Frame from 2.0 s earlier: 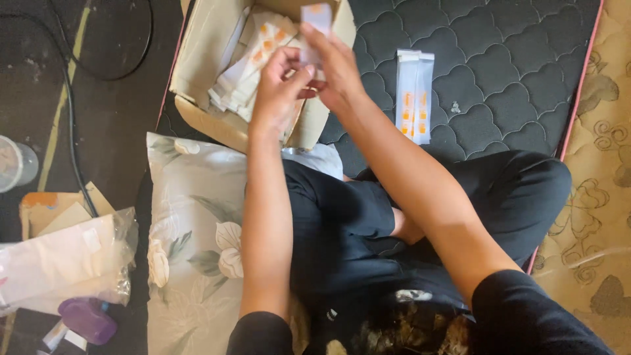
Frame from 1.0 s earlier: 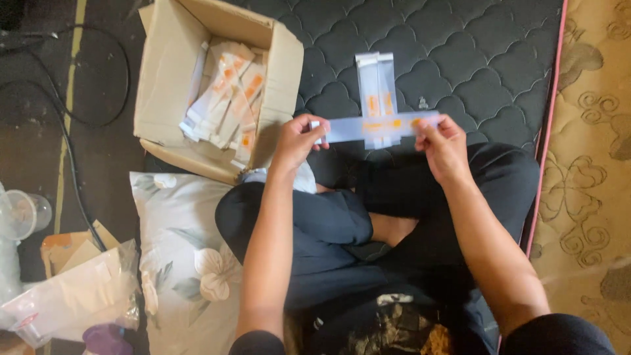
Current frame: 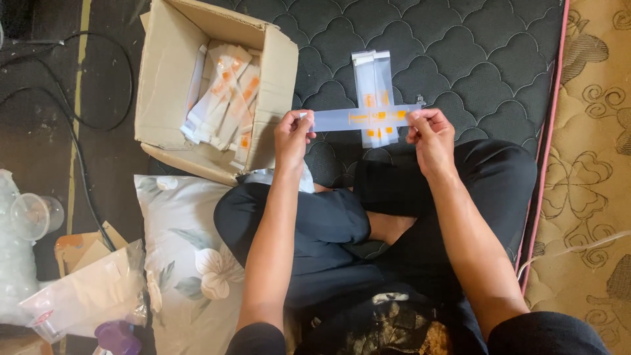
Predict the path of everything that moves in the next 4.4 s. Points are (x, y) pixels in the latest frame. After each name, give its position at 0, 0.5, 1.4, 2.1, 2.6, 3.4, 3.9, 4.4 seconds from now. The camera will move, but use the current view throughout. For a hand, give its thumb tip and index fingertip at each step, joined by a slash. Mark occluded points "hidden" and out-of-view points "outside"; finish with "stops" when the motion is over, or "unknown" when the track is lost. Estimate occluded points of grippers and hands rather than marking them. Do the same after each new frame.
clear plastic sleeve with orange print: (359, 118) (360, 119) (392, 134) (346, 166) (345, 163) (344, 165) (345, 159) (390, 146)
left hand: (310, 116)/(311, 113) (311, 118)/(312, 115) (348, 138)/(354, 122) (326, 117)/(327, 116) (328, 120)/(328, 117) (324, 120)/(324, 116) (321, 118)/(322, 115) (327, 149)/(324, 146)
right hand: (413, 114)/(415, 115) (412, 114)/(416, 115) (395, 122)/(399, 115) (344, 166)/(348, 156) (346, 199)/(348, 186) (349, 201)/(349, 185) (353, 194)/(354, 187) (427, 161)/(430, 162)

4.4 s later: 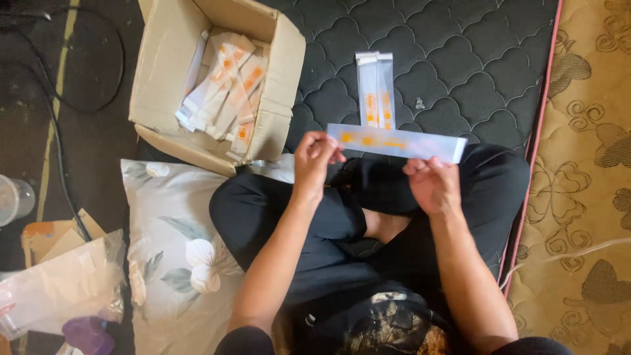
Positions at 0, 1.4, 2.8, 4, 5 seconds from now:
clear plastic sleeve with orange print: (396, 143) (387, 132) (385, 133) (349, 151) (352, 143)
left hand: (336, 141)/(332, 138) (325, 133)/(326, 129) (323, 133)/(324, 129) (342, 134)/(343, 134) (344, 106)/(346, 108)
right hand: (429, 160)/(433, 161) (421, 128)/(424, 129) (418, 130)/(421, 130) (351, 161)/(359, 141) (357, 200)/(358, 182)

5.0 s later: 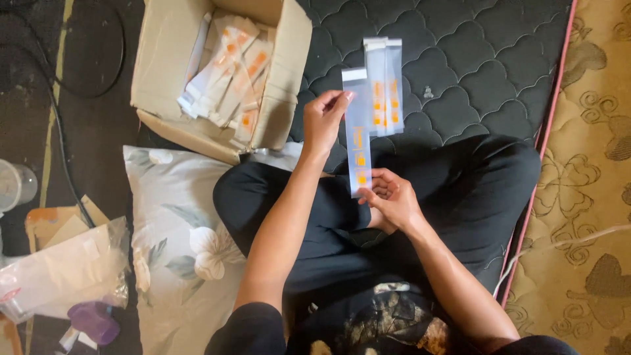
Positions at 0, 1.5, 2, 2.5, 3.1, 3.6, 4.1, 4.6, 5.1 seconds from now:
clear plastic sleeve with orange print: (358, 133) (371, 142) (382, 136) (357, 133) (354, 151) (350, 150) (349, 149) (384, 122) (400, 130)
left hand: (350, 94)/(352, 96) (361, 118)/(358, 120) (371, 125)/(378, 108) (347, 93)/(344, 98) (350, 97)/(348, 98) (347, 94)/(346, 96) (346, 93)/(345, 95) (329, 97)/(332, 99) (352, 133)/(351, 132)
right hand: (361, 191)/(363, 173) (380, 179)/(383, 173) (399, 130)/(384, 127) (357, 144)/(348, 146) (356, 195)/(346, 200) (357, 196)/(346, 200) (355, 194)/(343, 198) (412, 156)/(435, 135) (385, 146)/(346, 151)

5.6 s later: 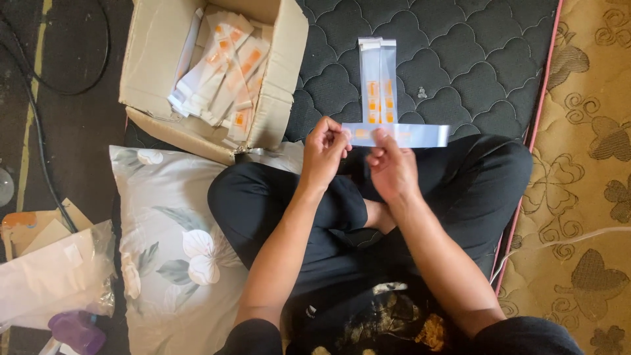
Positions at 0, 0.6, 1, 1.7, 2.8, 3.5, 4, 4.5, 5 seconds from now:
clear plastic sleeve with orange print: (395, 135) (394, 125) (390, 125) (385, 128) (371, 156) (349, 164) (359, 135) (348, 128) (348, 129)
left hand: (346, 135)/(344, 134) (333, 124)/(332, 124) (327, 122)/(329, 120) (322, 122)/(324, 119) (369, 142)/(366, 146) (343, 121)/(341, 120) (355, 82)/(353, 84) (338, 87)/(336, 85) (339, 88)/(336, 86)
right hand: (377, 131)/(381, 136) (434, 123)/(436, 125) (431, 124)/(433, 125) (424, 133)/(428, 131) (368, 149)/(378, 133) (350, 207)/(352, 194) (359, 191)/(360, 180) (353, 182)/(353, 174) (352, 183)/(351, 174)

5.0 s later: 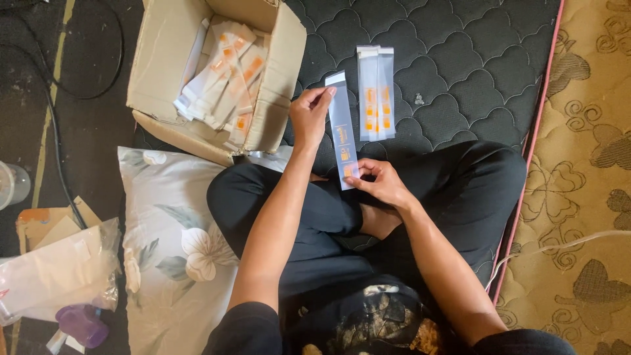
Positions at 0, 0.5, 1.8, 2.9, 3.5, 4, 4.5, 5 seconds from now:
clear plastic sleeve with orange print: (342, 130) (342, 130) (385, 129) (364, 117) (365, 116) (366, 114) (405, 141) (359, 143)
left hand: (334, 91)/(332, 89) (333, 91)/(331, 90) (344, 125)/(341, 127) (321, 118)/(321, 114) (322, 116)/(321, 113) (321, 116)/(321, 113) (362, 157)/(364, 142) (351, 122)/(349, 124)
right hand: (346, 183)/(346, 174) (345, 182)/(344, 175) (361, 119)/(364, 123) (419, 115)/(420, 114) (419, 115)/(419, 115) (417, 117)/(420, 115) (440, 111)/(444, 109) (360, 136)/(367, 121)

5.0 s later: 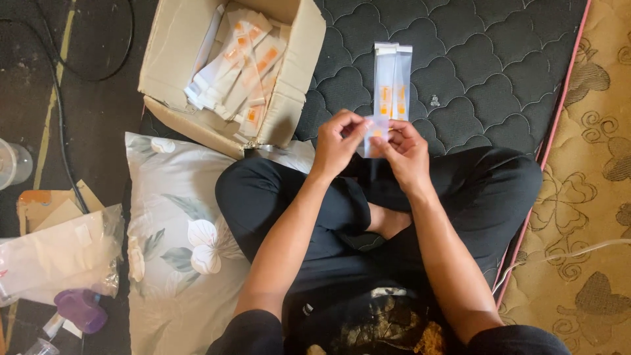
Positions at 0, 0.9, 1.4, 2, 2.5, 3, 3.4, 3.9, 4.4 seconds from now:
clear plastic sleeve with orange print: (375, 146) (359, 161) (368, 141) (369, 139) (368, 139) (393, 151) (389, 116) (361, 119) (363, 120)
left hand: (370, 124)/(367, 126) (353, 111)/(350, 111) (362, 92)/(360, 94) (361, 89)/(359, 90) (358, 89)/(354, 90) (386, 144)/(387, 137) (382, 120)/(381, 114) (356, 91)/(356, 90) (356, 92)/(357, 89)
right hand: (376, 138)/(384, 123) (360, 200)/(362, 184) (369, 180)/(373, 165) (370, 178)/(373, 164) (371, 180)/(373, 176) (398, 142)/(393, 142) (390, 136)/(385, 125) (367, 163)/(362, 160) (373, 176)/(367, 174)

